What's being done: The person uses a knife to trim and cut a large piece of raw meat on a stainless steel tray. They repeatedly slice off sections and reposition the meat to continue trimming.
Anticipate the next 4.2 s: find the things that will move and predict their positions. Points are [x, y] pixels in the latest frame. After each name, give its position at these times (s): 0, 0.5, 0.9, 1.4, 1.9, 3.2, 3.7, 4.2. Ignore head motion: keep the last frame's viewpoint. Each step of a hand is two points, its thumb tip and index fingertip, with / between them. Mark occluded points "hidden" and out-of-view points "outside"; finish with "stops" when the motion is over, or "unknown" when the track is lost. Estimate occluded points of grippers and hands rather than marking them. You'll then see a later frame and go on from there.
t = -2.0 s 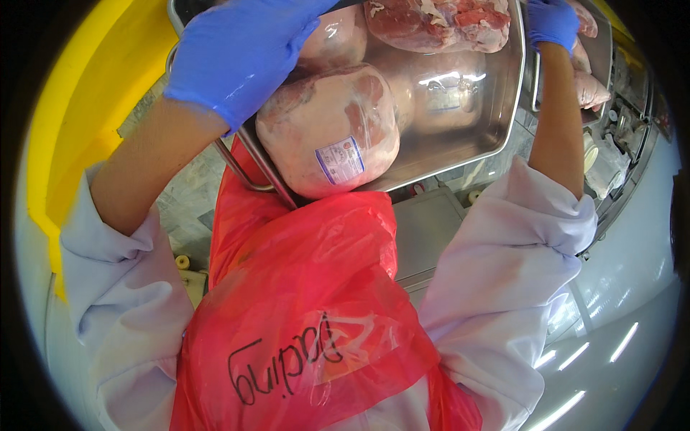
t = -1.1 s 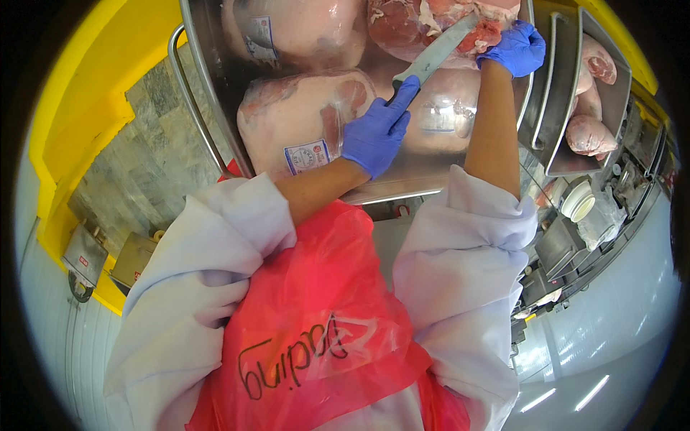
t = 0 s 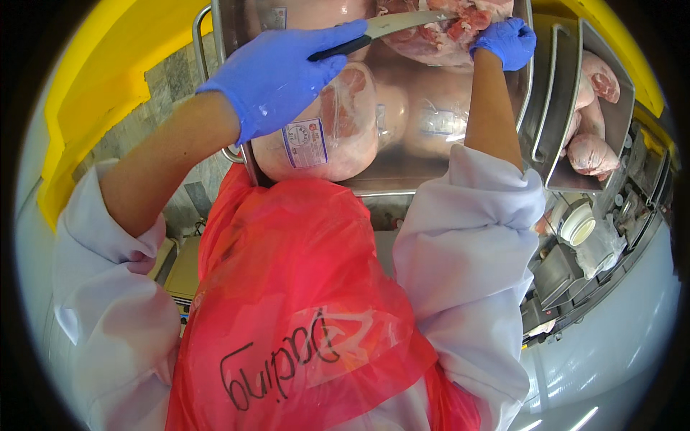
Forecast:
black-handled butcher knife: [372, 31] [392, 32] [407, 51] [353, 29] [369, 1] hidden hidden hidden
left hand: [334, 65]/[354, 37] [366, 69]/[380, 38] [387, 92]/[396, 59] [311, 76]/[328, 22] [319, 24]/outside outside unknown
right hand: [519, 21]/[514, 28] [516, 18]/[510, 23] [516, 21]/[510, 26] [518, 21]/[513, 26] [517, 20]/[512, 25] [518, 28]/[510, 32] [519, 36]/[512, 37] [518, 39]/[510, 38]

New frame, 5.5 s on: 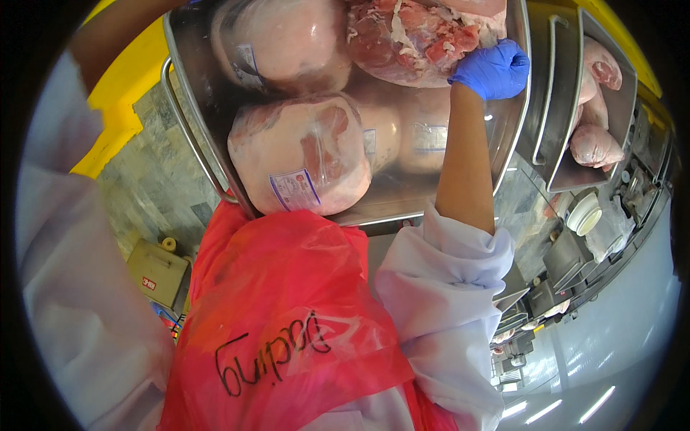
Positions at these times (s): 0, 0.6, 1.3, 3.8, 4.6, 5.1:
large unwrapped piece of raw meat: [423, 39] [422, 44] [410, 35] [422, 69] [430, 47] [435, 44]
left hand: outside outside outside [635, 148]/[624, 135] unknown
right hand: [512, 44]/[499, 45] [512, 56]/[505, 54] [502, 39]/[494, 40] [502, 49]/[503, 43] [502, 48]/[486, 45] [493, 62]/[481, 59]

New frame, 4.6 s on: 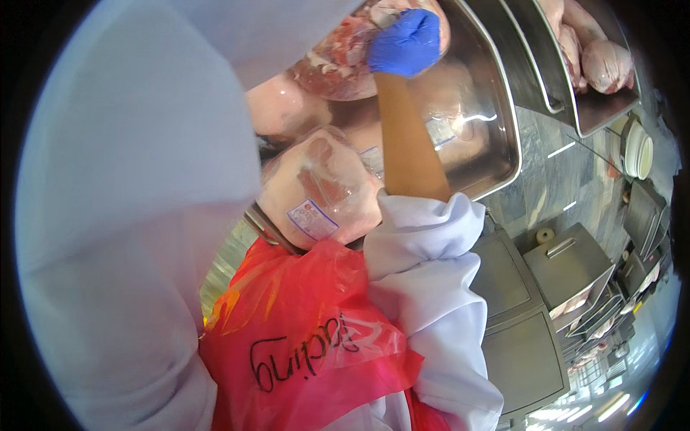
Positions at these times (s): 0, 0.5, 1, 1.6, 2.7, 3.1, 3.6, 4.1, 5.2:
black-handled butcher knife: hidden hidden [171, 58] [162, 164] [168, 167] [171, 163] [168, 169] [172, 170] [176, 163]
large unwrapped piece of raw meat: [356, 52] [360, 46] [357, 50] [336, 65] [349, 71] [349, 71] [339, 68] [359, 63] [395, 46]
small pink meat scrap: hidden hidden hidden hidden [366, 42] [399, 179] stops
right hand: [410, 11]/[402, 18] [418, 29]/[411, 33] [428, 30]/[425, 34] [332, 22]/[361, 16] [399, 9]/[381, 19] [427, 87]/[453, 74] [334, 28]/[361, 23] [373, 5]/[387, 7] outside

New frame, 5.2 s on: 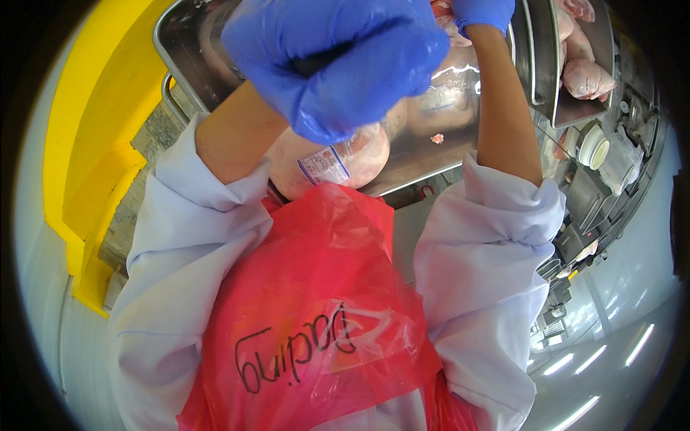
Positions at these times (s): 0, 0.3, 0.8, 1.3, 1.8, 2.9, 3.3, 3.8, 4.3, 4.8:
black-handled butcher knife: [329, 56] hidden hidden hidden hidden hidden hidden hidden hidden [398, 37]
large unwrapped piece of raw meat: [446, 22] [419, 22] [418, 25] [423, 27] [404, 16] [407, 22] [408, 19] [404, 16] [403, 13] [417, 21]
left hand: [423, 5]/[401, 33] outside/[340, 14] outside outside [336, 47]/[314, 39] outside outside [360, 2]/[300, 4] [392, 21]/[337, 19] [388, 70]/[356, 66]

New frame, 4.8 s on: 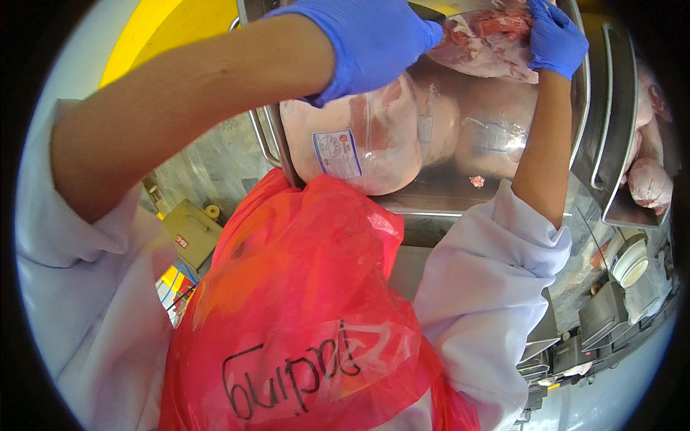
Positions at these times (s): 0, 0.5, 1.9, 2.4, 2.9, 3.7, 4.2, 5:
black-handled butcher knife: [433, 15] [437, 56] [432, 50] [442, 65] [432, 60] [468, 79] [457, 62] [443, 47]
large unwrapped piece of raw meat: [487, 39] [488, 37] [487, 32] [482, 37] [489, 36] [488, 28] [498, 28] [520, 27]
left hand: [412, 46]/[382, 37] [441, 91]/[413, 90] [414, 93]/[401, 57] [432, 113]/[414, 63] [421, 103]/[407, 54] [464, 128]/[440, 79] [452, 130]/[431, 65] [431, 119]/[416, 53]
right hand: outside/[529, 6] [540, 6]/[548, 9] outside outside outside outside [556, 4]/[559, 1] [545, 8]/[546, 8]

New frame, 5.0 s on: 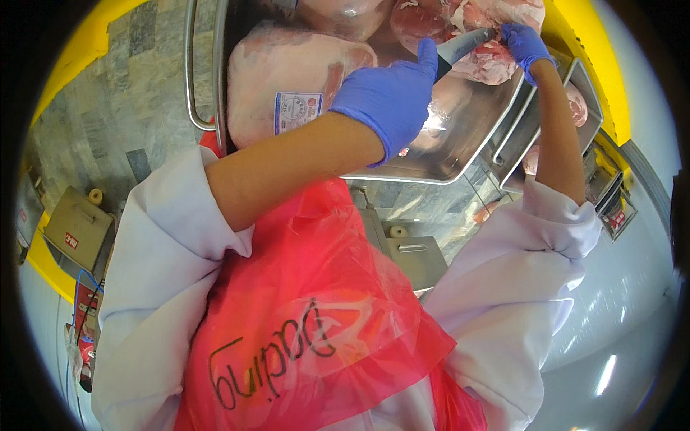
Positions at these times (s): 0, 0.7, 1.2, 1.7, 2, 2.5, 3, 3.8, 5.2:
black-handled butcher knife: [450, 53] [428, 39] [428, 34] [426, 51] [432, 67] [424, 62] [416, 49] [366, 35] [407, 71]
large unwrapped piece of raw meat: [468, 32] [453, 32] stops
left hand: [416, 102]/[422, 46] [399, 78]/[408, 28] [396, 61]/[404, 14] [410, 83]/[400, 46] [417, 101]/[407, 72] [407, 96]/[399, 68] [399, 88]/[387, 53] [353, 65]/[344, 44] [412, 111]/[391, 90]
right hand: [502, 28]/[501, 27] [486, 35]/[482, 32] [421, 192]/[429, 184] [396, 200]/[412, 186] [358, 234]/[362, 233] [391, 235]/[394, 239] [447, 176]/[446, 178] [489, 66]/[498, 68] [490, 46]/[507, 40]

